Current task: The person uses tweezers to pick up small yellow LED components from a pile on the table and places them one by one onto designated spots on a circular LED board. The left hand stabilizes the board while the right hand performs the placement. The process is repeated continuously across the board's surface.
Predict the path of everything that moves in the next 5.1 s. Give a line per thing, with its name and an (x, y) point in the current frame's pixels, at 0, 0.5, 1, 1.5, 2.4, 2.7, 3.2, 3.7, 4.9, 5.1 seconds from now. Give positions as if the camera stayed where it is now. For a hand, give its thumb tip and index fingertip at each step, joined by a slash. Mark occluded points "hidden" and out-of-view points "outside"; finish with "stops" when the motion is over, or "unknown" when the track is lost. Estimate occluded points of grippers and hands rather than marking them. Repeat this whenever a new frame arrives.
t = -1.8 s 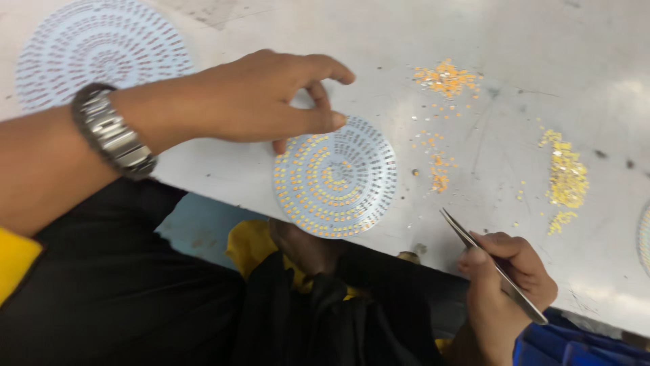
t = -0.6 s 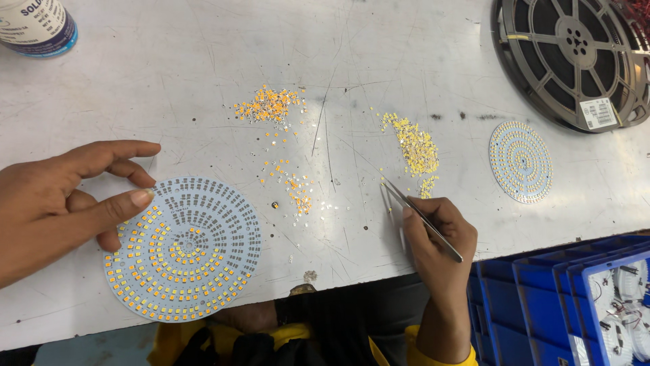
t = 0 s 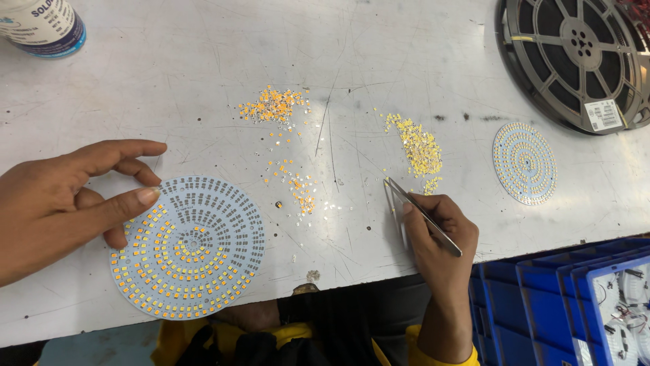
metal tweezers: (425, 218) (349, 285) (341, 283) (391, 244) (434, 233) (426, 233) (428, 231) (427, 233) (331, 269) (393, 230)
left hand: (159, 195)/(153, 156) (197, 180)/(196, 132) (204, 180)/(199, 132) (200, 188)/(197, 137) (159, 201)/(155, 160) (163, 201)/(158, 159) (166, 200)/(158, 162) (160, 202)/(154, 163) (209, 180)/(206, 131) (202, 188)/(197, 148)
right hand: (410, 205)/(411, 201) (328, 273)/(333, 265) (318, 274)/(323, 265) (369, 234)/(370, 228) (413, 222)/(413, 215) (407, 221)/(408, 214) (410, 222)/(410, 214) (409, 225)/(410, 216) (310, 261)/(317, 253) (372, 220)/(371, 216)

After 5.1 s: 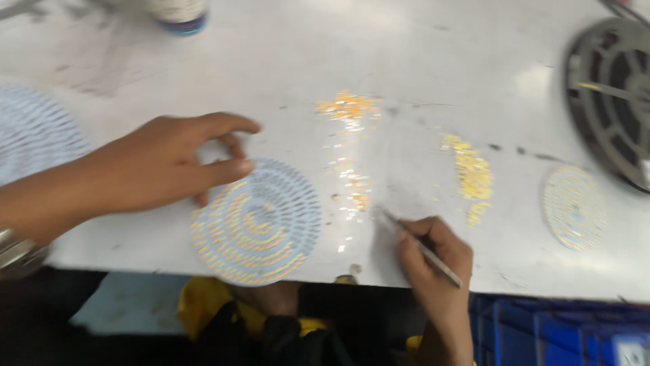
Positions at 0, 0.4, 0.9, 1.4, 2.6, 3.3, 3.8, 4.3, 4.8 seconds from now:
metal tweezers: (421, 248) (461, 230) (458, 229) (373, 259) (467, 245) (462, 247) (459, 251) (479, 231) (396, 265)
partly populated round LED board: (256, 222) (256, 222) (256, 222) (256, 222) (256, 222) (256, 222) (256, 222) (257, 228) (244, 235)
left hand: (256, 171)/(254, 135) (238, 175)/(233, 138) (238, 175)/(231, 140) (271, 162)/(272, 122) (243, 176)/(237, 143) (238, 175)/(230, 140) (244, 176)/(240, 141) (266, 174)/(260, 138) (285, 179)/(288, 125)
right hand: (402, 234)/(401, 230) (449, 216)/(447, 216) (447, 217)/(446, 215) (351, 251)/(354, 243) (451, 232)/(451, 226) (447, 233)/(447, 227) (443, 238)/(441, 235) (492, 233)/(480, 241) (372, 258)/(374, 250)

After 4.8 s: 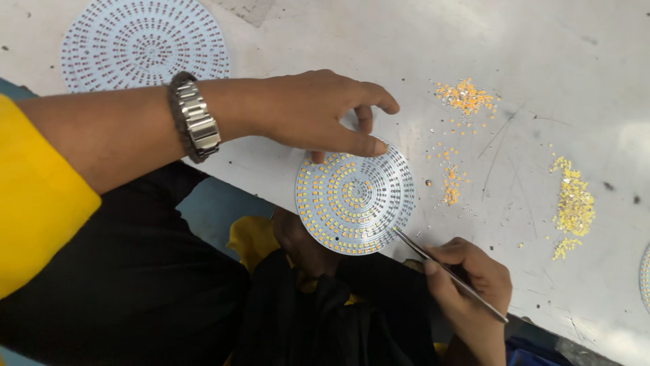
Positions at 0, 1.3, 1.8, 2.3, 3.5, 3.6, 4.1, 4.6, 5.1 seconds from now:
metal tweezers: (452, 276) (436, 251) (458, 257) (513, 276) (539, 302) (541, 304) (541, 305) (415, 257) (412, 256)
partly populated round LED board: (355, 196) (351, 198) (351, 197) (358, 200) (335, 213) (335, 212) (359, 209) (353, 206) (353, 208)
left hand: (382, 156)/(390, 106) (378, 156)/(393, 108) (378, 158)/(393, 108) (372, 169)/(387, 121) (323, 181)/(338, 134) (321, 181)/(336, 134) (353, 177)/(367, 130) (375, 169)/(396, 118) (378, 170)/(396, 119)
right hand: (428, 261)/(432, 254) (411, 240)/(416, 230) (432, 241)/(437, 233) (496, 257)/(500, 249) unknown

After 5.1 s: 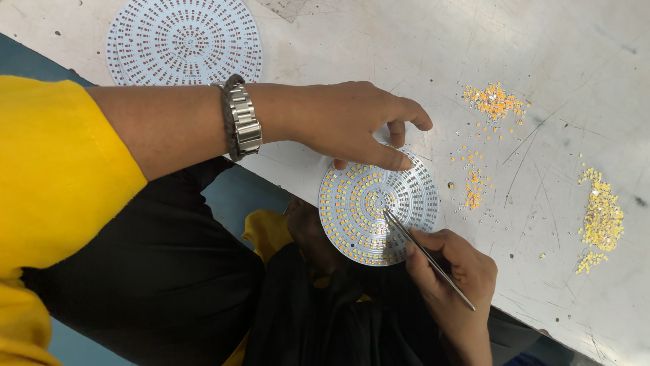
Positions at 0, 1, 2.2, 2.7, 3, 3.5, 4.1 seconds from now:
metal tweezers: (430, 260) (564, 330) (539, 325) (540, 326) (548, 323) (468, 271) (461, 267)
partly populated round LED board: (379, 207) (357, 210) (334, 209) (336, 209) (356, 213) (384, 224) (384, 229)
left hand: (402, 172)/(422, 122) (378, 177)/(394, 132) (349, 173)/(362, 128) (350, 172)/(363, 128) (380, 179)/(395, 133) (411, 191)/(436, 142) (411, 197)/(437, 146)
right hand: (409, 243)/(417, 235) (555, 309)/(554, 302) (527, 303)/(532, 299) (526, 303)/(534, 299) (533, 302)/(538, 293) (439, 261)/(447, 251) (431, 262)/(440, 247)

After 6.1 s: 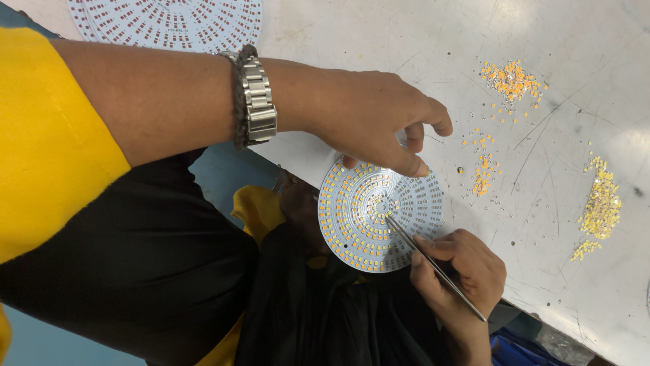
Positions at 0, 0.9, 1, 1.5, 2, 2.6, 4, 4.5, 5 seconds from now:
metal tweezers: (437, 268) (429, 273) (431, 274) (514, 272) (504, 249) (505, 240) (463, 290) (467, 268) (425, 270)
partly populated round LED board: (381, 210) (380, 212) (379, 212) (365, 216) (356, 217) (357, 218) (377, 212) (380, 205) (380, 206)
left hand: (411, 174)/(437, 122) (410, 175)/(435, 125) (411, 174)/(437, 126) (394, 182)/(419, 139) (382, 187)/(405, 142) (386, 188)/(408, 144) (403, 172)/(431, 129) (407, 162)/(433, 120) (408, 163)/(434, 115)
right hand: (412, 250)/(423, 245) (410, 253)/(423, 254) (413, 255)/(425, 253) (501, 250)/(503, 246) (492, 230)/(496, 225) (490, 222)/(495, 216) (439, 260)/(445, 262) (441, 248)/(447, 243) (408, 249)/(418, 247)

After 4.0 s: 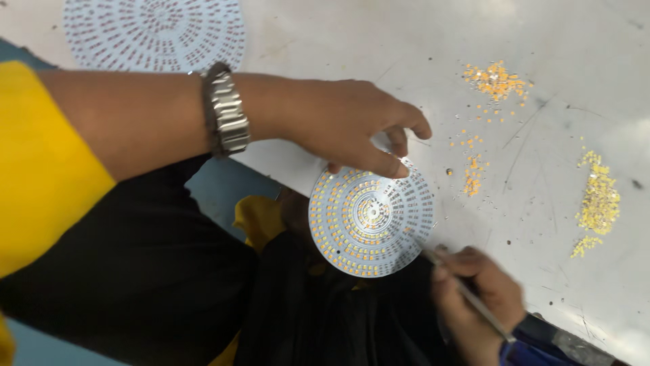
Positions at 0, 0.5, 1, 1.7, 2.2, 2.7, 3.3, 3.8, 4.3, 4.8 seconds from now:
metal tweezers: (466, 292) (469, 269) (426, 273) (511, 250) (491, 254) (473, 257) (477, 255) (443, 264) (481, 254) (489, 244)
partly populated round LED board: (372, 217) (375, 210) (375, 210) (363, 217) (359, 218) (358, 219) (362, 219) (372, 217) (366, 217) (363, 218)
left hand: (394, 176)/(422, 132) (397, 166)/(423, 122) (399, 167)/(424, 118) (392, 178)/(412, 133) (385, 181)/(405, 137) (387, 180)/(406, 138) (388, 180)/(408, 134) (399, 177)/(422, 129) (393, 177)/(417, 133) (391, 180)/(412, 137)
right hand: (440, 262)/(446, 263) (441, 249)/(447, 244) (408, 252)/(418, 250) (493, 232)/(493, 228) (478, 233)/(481, 228) (454, 242)/(463, 235) (455, 243)/(462, 235) (417, 256)/(422, 243) (452, 240)/(458, 232) (470, 227)/(474, 222)

